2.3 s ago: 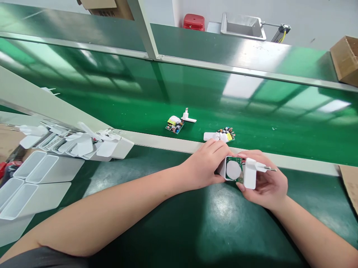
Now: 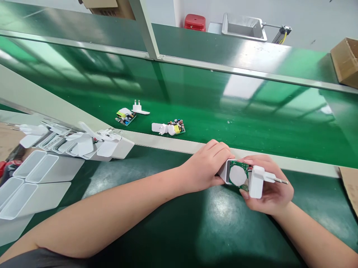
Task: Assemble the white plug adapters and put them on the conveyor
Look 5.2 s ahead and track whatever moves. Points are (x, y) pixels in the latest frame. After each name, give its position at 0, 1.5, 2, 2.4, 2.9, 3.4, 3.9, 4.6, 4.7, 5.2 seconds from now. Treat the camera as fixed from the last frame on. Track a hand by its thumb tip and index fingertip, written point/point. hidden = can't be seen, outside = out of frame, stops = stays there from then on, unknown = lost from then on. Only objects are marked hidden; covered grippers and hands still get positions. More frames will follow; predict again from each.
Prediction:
white adapter shell: (225, 171) (223, 164) (222, 167) (222, 167) (222, 168) (223, 169) (223, 169) (223, 169) (223, 170) (225, 173)
circuit board with white plug cap: (248, 178) (247, 176) (241, 174) (240, 173) (240, 173) (240, 175) (239, 175) (240, 171) (240, 172) (242, 177)
left hand: (228, 173)/(235, 163) (225, 167)/(232, 157) (220, 168)/(234, 157) (219, 169)/(234, 157) (221, 169)/(236, 157) (218, 170)/(236, 159) (220, 169)/(236, 160) (228, 176)/(236, 162) (228, 175)/(236, 162) (225, 173)/(237, 164)
right hand: (240, 186)/(250, 163) (241, 184)/(249, 162) (240, 183)/(244, 161) (238, 182)/(243, 160) (239, 182)/(243, 160) (237, 182)/(241, 162) (235, 181)/(240, 161) (235, 180)/(239, 160) (236, 181)/(239, 159) (240, 182)/(242, 161)

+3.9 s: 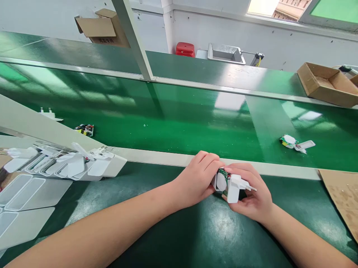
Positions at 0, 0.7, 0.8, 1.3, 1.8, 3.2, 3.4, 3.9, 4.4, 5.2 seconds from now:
white adapter shell: (215, 180) (215, 180) (215, 181) (217, 184) (216, 184) (216, 183) (215, 183) (216, 173) (213, 170) (214, 177)
circuit board with white plug cap: (229, 185) (230, 181) (230, 182) (231, 186) (230, 186) (234, 186) (232, 187) (242, 179) (235, 180) (231, 187)
left hand: (213, 181)/(226, 170) (221, 186)/(227, 172) (220, 186)/(227, 172) (217, 184)/(227, 174) (218, 185)/(225, 175) (219, 187)/(227, 175) (218, 187)/(228, 176) (220, 181)/(224, 169) (218, 179)/(225, 160) (217, 183)/(228, 168)
right hand: (227, 191)/(227, 171) (227, 190)/(227, 170) (228, 191)/(228, 169) (231, 192)/(230, 171) (229, 193)/(228, 172) (233, 192)/(233, 172) (231, 192)/(231, 172) (238, 188)/(244, 167) (232, 188)/(239, 170) (232, 192)/(235, 175)

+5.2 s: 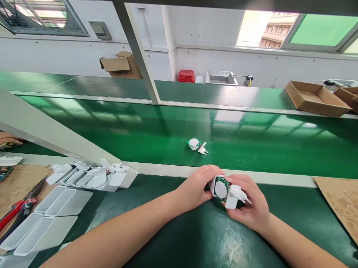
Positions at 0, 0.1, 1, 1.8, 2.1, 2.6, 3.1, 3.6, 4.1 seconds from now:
white adapter shell: (214, 186) (213, 186) (215, 186) (214, 181) (210, 174) (209, 181) (214, 185) (211, 184) (217, 194)
circuit board with white plug cap: (227, 192) (227, 192) (227, 191) (220, 179) (213, 166) (217, 175) (220, 187) (219, 186) (226, 197)
left hand: (217, 191)/(225, 177) (217, 191)/(226, 177) (214, 190)/(225, 178) (222, 194)/(221, 175) (223, 185)/(213, 174) (215, 189)/(214, 174) (215, 189)/(222, 176) (213, 190)/(220, 177) (221, 203)/(228, 187)
right hand: (229, 198)/(228, 181) (229, 198)/(228, 181) (228, 200)/(228, 180) (220, 197)/(225, 168) (224, 195)/(224, 179) (223, 196)/(213, 181) (231, 198)/(241, 183) (216, 191)/(220, 179) (226, 200)/(226, 190)

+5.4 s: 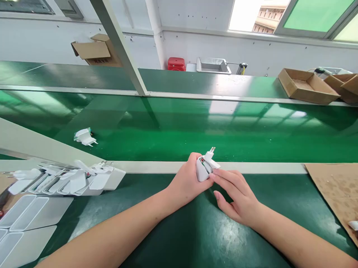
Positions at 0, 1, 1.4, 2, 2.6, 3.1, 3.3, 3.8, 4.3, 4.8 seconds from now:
left hand: (214, 178)/(204, 164) (209, 169)/(209, 162) (210, 166)/(209, 161) unknown
right hand: (219, 192)/(213, 176) (253, 196)/(244, 188) (248, 208)/(237, 200) (248, 210)/(239, 204) (236, 183)/(235, 168) (240, 154)/(236, 147) (238, 155)/(233, 147) (230, 157)/(232, 148) (225, 162)/(226, 143) (229, 157)/(230, 142)

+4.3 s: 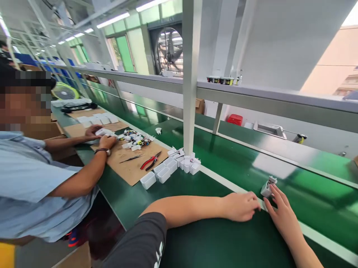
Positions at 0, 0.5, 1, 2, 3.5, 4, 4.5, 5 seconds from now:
white adapter shell: (267, 191) (225, 156) stops
circuit board with white plug cap: (271, 182) (229, 151) stops
white adapter shell: (148, 180) (154, 183) (229, 204) (263, 199) (265, 205) (260, 203) (260, 205) (259, 206)
circuit board with white plug cap: outside outside outside outside (290, 194) (293, 183) (272, 184) (269, 188)
left hand: (254, 218)/(258, 216) (163, 184)/(166, 180) (230, 220)/(224, 212) (261, 208)/(264, 203) (262, 216)/(269, 205) (259, 214)/(263, 203) (259, 215)/(264, 204) (257, 214)/(269, 201)

